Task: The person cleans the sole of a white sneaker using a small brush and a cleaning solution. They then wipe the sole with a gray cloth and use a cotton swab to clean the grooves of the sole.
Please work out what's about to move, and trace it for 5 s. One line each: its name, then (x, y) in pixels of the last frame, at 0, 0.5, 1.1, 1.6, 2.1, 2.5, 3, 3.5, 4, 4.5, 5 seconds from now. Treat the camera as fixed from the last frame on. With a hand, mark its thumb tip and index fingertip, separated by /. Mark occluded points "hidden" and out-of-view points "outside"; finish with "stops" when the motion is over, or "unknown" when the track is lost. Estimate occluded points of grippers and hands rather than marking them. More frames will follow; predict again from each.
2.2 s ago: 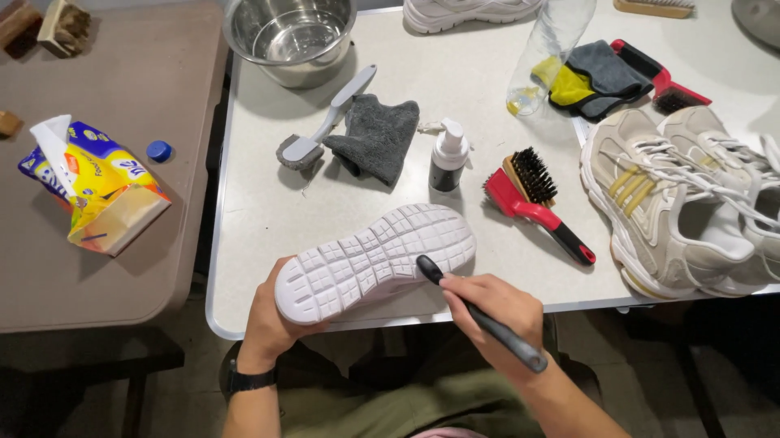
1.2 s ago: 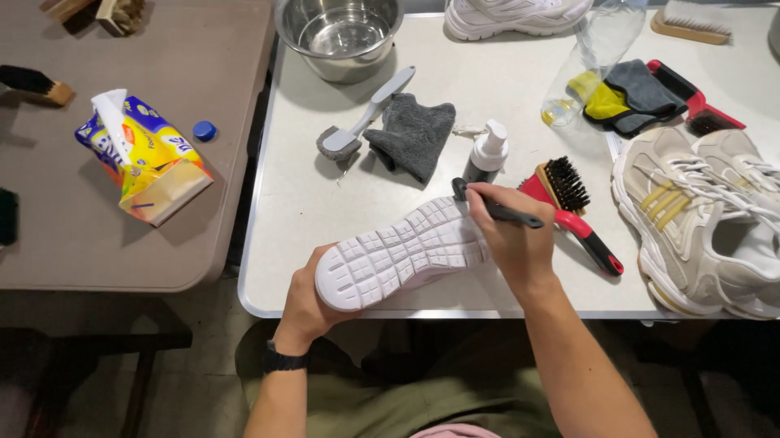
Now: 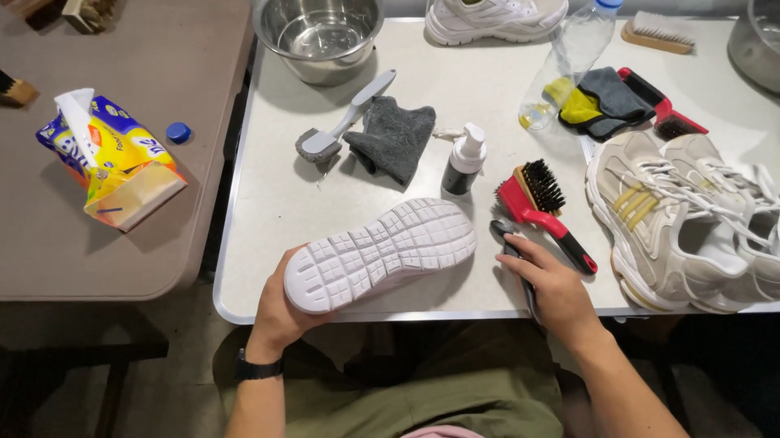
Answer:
white sneaker with grid-pattern sole: (380, 253) (383, 251) (380, 255) (375, 256) (378, 250) (370, 246) (372, 242) (358, 248) (360, 248) (397, 230) (340, 255)
small black detail brush: (517, 265) (484, 312) stops
gray microfiber cloth: (392, 140) (392, 140) (359, 147) (411, 224) (459, 221) (422, 209) (475, 222) (413, 195) (447, 188) (340, 231) (358, 223)
left hand: (348, 309)/(319, 242) (353, 305)/(322, 241) (347, 312)/(323, 243) (351, 309)/(324, 248) (350, 309)/(320, 250) (347, 296)/(314, 249) (344, 292)/(312, 247) (344, 295)/(307, 250) (345, 302)/(308, 255) stops
right hand: (514, 266)/(502, 258) (523, 117)/(517, 100) (363, 158)/(366, 152) (445, 261)/(405, 239) (469, 232)/(449, 207) (435, 231)/(412, 215) (490, 243)/(465, 226) (413, 220)/(403, 190) (446, 201)/(451, 214) (338, 262)/(321, 242) (369, 247)/(361, 225)

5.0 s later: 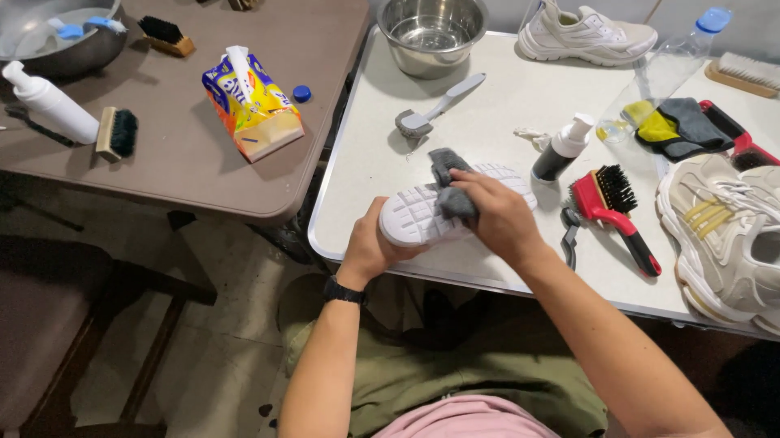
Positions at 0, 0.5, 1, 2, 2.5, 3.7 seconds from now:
white sneaker with grid-pattern sole: (429, 209) (405, 223) (483, 176) (411, 231) (442, 205) (431, 224)
gray microfiber cloth: (452, 183) (428, 160) (446, 203) (471, 174) (388, 230) (522, 173)
left hand: (432, 250)/(400, 208) (437, 219)/(406, 192) (437, 210)/(421, 177) (397, 280)/(360, 224) (401, 280)/(374, 240) (397, 275)/(378, 217)
right hand: (457, 205)/(453, 185) (414, 216)/(409, 171) (473, 306)/(432, 261) (477, 182)/(474, 178) (385, 262)/(374, 258) (521, 184)/(526, 161)

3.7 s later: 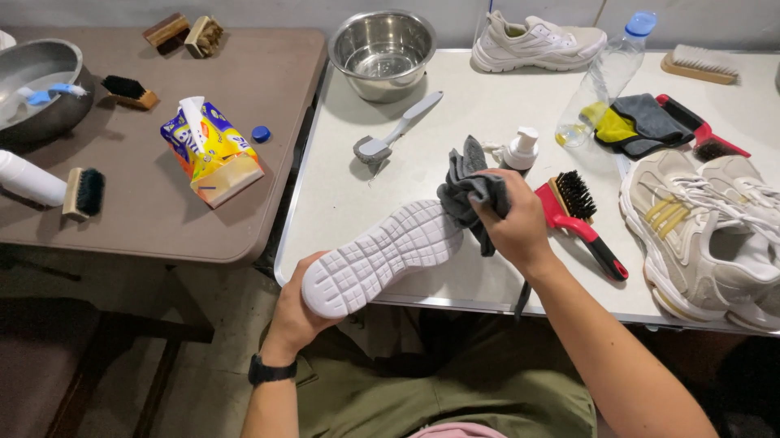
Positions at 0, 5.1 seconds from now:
white sneaker with grid-pattern sole: (384, 255) (403, 213)
left hand: (353, 311)/(331, 254) (367, 252)/(344, 220)
right hand: (470, 206)/(472, 183) outside

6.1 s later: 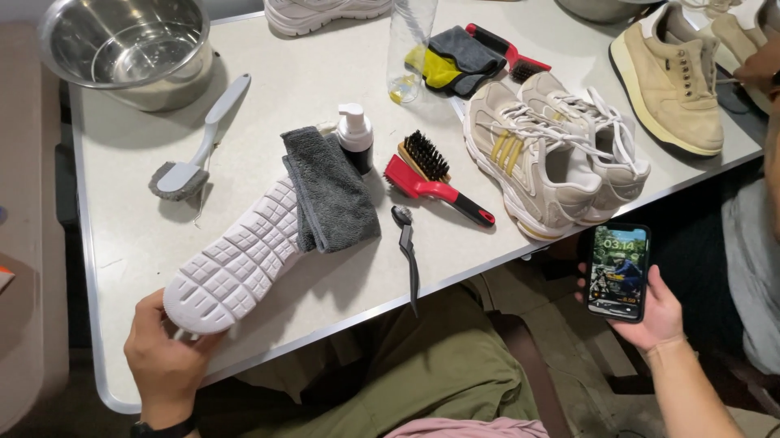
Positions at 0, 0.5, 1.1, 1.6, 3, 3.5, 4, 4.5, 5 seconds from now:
white sneaker with grid-pattern sole: (253, 241) (265, 246) (262, 248) (262, 247) (258, 243) (255, 255) (255, 252) (271, 252) (278, 245)
gray microfiber cloth: (329, 191) (329, 191) (329, 191) (329, 191) (329, 191) (329, 191) (329, 191) (329, 191) (287, 248)
left hand: (227, 317)/(176, 294) (236, 313)/(188, 291) (240, 310)/(187, 298) (235, 315)/(184, 295) (232, 314)/(184, 297) (224, 319)/(179, 299) (235, 326)/(174, 277) (248, 309)/(214, 265) (252, 308)/(219, 274)
right hand: (652, 266)/(601, 254) (637, 253)/(593, 255) (612, 240)/(570, 235) (646, 263)/(597, 250) (518, 363)/(523, 362) unknown

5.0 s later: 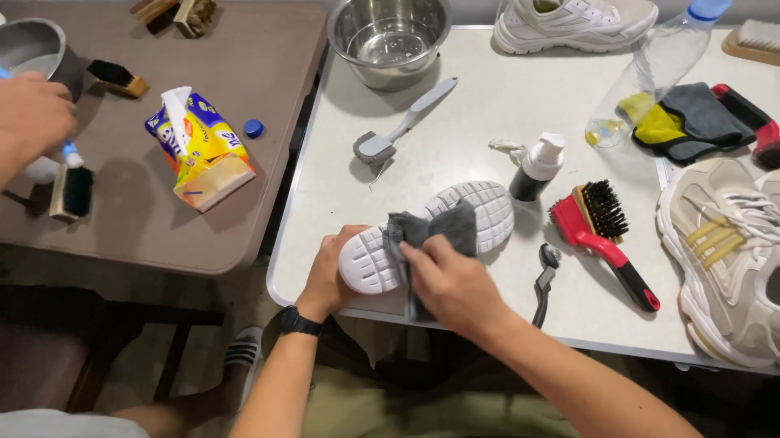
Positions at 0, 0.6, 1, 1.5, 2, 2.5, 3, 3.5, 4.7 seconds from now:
gray microfiber cloth: (433, 237) (644, 142) (639, 87) (442, 149) stops
foam cleaner pump bottle: (537, 168) (537, 168) (537, 168) (537, 168) (537, 171) (544, 176) (546, 172) (554, 171) (566, 160)
left hand: (385, 272)/(375, 233) (391, 277)/(385, 227) (389, 285)/(385, 231) (383, 278)/(382, 233) (382, 271)/(382, 229) (382, 260)/(379, 222) (366, 251)/(367, 225) (387, 264)/(380, 223) (379, 276)/(374, 221)
right hand: (425, 259)/(411, 239) (710, 116)/(704, 95) (682, 54)/(683, 30) (495, 115)/(499, 80) (529, 191)/(579, 115) (531, 194)/(571, 131) (530, 192)/(573, 131) (545, 185)/(600, 124) (518, 166)/(518, 163)

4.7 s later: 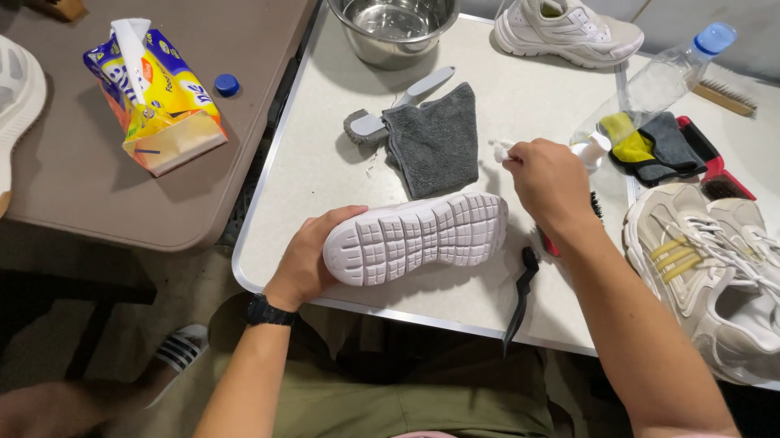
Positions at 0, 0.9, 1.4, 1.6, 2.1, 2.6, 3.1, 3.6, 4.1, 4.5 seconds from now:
white sneaker with grid-pattern sole: (417, 238) (413, 238) (401, 241) (414, 239) (418, 245) (423, 243) (428, 246) stops
crumpled white tissue piece: (502, 150) (443, 194) (403, 224) (416, 229) (423, 234) (425, 236) (422, 236) (422, 242) (420, 247) (432, 248)
thin white cleaning pick (swab): hidden hidden hidden hidden hidden (489, 307) (495, 341) (498, 299) (462, 318) (501, 326)
left hand: (365, 266)/(367, 207) (376, 282)/(363, 204) (380, 278)/(380, 240) (380, 278)/(384, 242) (387, 290)/(389, 253) (385, 288)/(387, 250) (383, 289)/(388, 248) (386, 295)/(386, 254) (390, 297)/(389, 255) (390, 295)/(393, 255)
right hand: (515, 166)/(515, 163) (456, 232)/(441, 218) (392, 227)/(391, 210) (406, 166)/(401, 157) (380, 163)/(381, 164) (483, 255)/(495, 242) (477, 329)/(466, 316) (443, 281)/(438, 268) (415, 286)/(416, 284) (438, 286)/(438, 280)

